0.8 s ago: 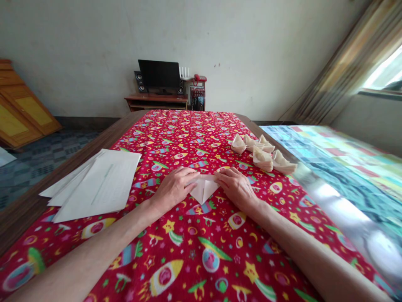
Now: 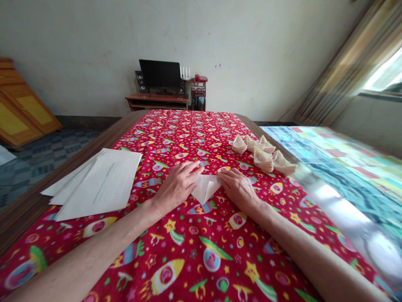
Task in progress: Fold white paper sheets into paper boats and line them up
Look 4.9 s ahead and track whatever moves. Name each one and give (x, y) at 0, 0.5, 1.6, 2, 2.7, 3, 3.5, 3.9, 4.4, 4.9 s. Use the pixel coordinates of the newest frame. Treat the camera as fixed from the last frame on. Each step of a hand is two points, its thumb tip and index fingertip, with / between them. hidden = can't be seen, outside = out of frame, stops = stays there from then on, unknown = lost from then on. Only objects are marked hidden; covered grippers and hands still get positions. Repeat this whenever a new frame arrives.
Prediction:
left hand: (197, 182)/(207, 172) (197, 199)/(212, 195) (193, 200)/(209, 196) (195, 200)/(211, 194) (194, 199)/(210, 194) (195, 199)/(210, 193) (194, 199)/(209, 193) (198, 184)/(203, 175) (194, 180)/(195, 174) (187, 180)/(187, 186)
right hand: (221, 179)/(216, 180) (223, 178)/(218, 179) (221, 183)/(217, 177) (219, 181)/(219, 177) (219, 181)/(218, 182) (219, 180)/(219, 181) (212, 182)/(214, 183) (209, 184)/(209, 184) (209, 182)/(207, 182) (213, 182)/(213, 187)

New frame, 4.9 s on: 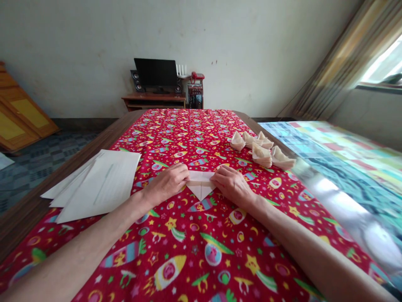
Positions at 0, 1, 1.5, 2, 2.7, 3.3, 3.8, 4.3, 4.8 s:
left hand: (187, 178)/(187, 184) (208, 205)/(212, 186) (198, 201)/(202, 186) (202, 202)/(209, 187) (185, 176)/(186, 168) (191, 182)/(193, 163) (192, 174)/(197, 176) (186, 195)/(191, 195) (185, 184)/(181, 191)
right hand: (213, 180)/(213, 184) (211, 192)/(212, 190) (220, 189)/(222, 193) (210, 191)/(212, 189) (219, 183)/(224, 191) (217, 183)/(220, 161) (222, 176)/(219, 178) (220, 192)/(218, 195) (218, 183)/(224, 190)

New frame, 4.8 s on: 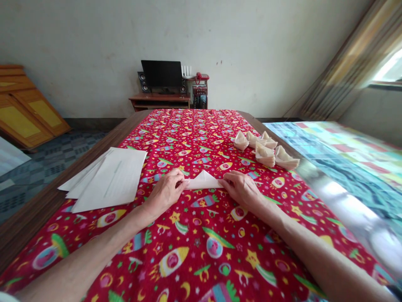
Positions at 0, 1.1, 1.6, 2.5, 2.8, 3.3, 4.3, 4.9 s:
folded white paper sheet: (203, 181) (204, 180) (204, 180) (202, 180) (202, 179) (197, 172) (203, 179) (202, 186)
left hand: (188, 181)/(185, 187) (211, 205)/(216, 188) (205, 205)/(209, 188) (192, 188)/(200, 177) (195, 186)/(202, 176) (200, 178)/(192, 160) (194, 178)/(198, 163) (193, 185)/(204, 177)
right hand: (221, 181)/(226, 187) (223, 180)/(223, 179) (217, 192)/(218, 196) (210, 190)/(210, 190) (208, 186)/(208, 185) (206, 180)/(208, 183) (214, 174)/(214, 179) (213, 184)/(214, 188)

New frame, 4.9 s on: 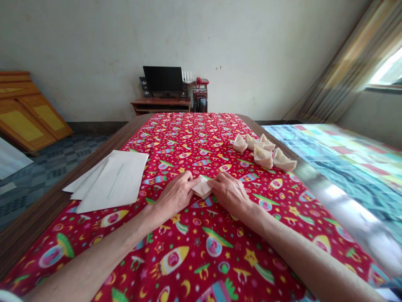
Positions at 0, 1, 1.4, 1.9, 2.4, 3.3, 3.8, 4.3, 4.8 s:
left hand: (193, 186)/(204, 179) (197, 196)/(203, 196) (198, 197)/(205, 188) (196, 194)/(200, 188) (200, 197)/(208, 184) (195, 194)/(199, 193) (193, 186)/(193, 190) (193, 184)/(191, 190) (199, 190)/(204, 187)

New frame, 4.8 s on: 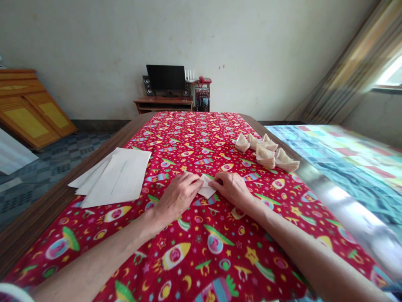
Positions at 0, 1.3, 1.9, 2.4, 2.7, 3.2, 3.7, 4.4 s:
folded white paper sheet: (206, 186) (205, 186) (206, 185) (207, 177) (201, 186) stops
left hand: (200, 189)/(205, 185) (192, 189)/(193, 191) (203, 177)/(198, 186) (200, 176)/(201, 164) (195, 182)/(201, 167) (193, 189)/(200, 185) (193, 189)/(196, 186) (193, 196)/(199, 196)
right hand: (211, 182)/(216, 185) (220, 189)/(219, 193) (204, 190)/(205, 180) (214, 176)/(212, 178) (211, 186)/(210, 180) (209, 190)/(204, 192) (210, 193)/(198, 192) (205, 202)/(202, 194)

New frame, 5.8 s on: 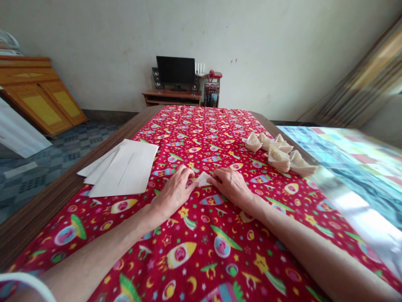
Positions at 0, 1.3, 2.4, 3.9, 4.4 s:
left hand: (197, 181)/(196, 178) (200, 197)/(207, 183) (199, 184)/(205, 180) (201, 178)/(206, 162) (200, 179)/(208, 165)
right hand: (210, 179)/(216, 182) (220, 186)/(218, 187) (208, 184)/(208, 183) (208, 179)/(208, 182) (212, 179)/(212, 179)

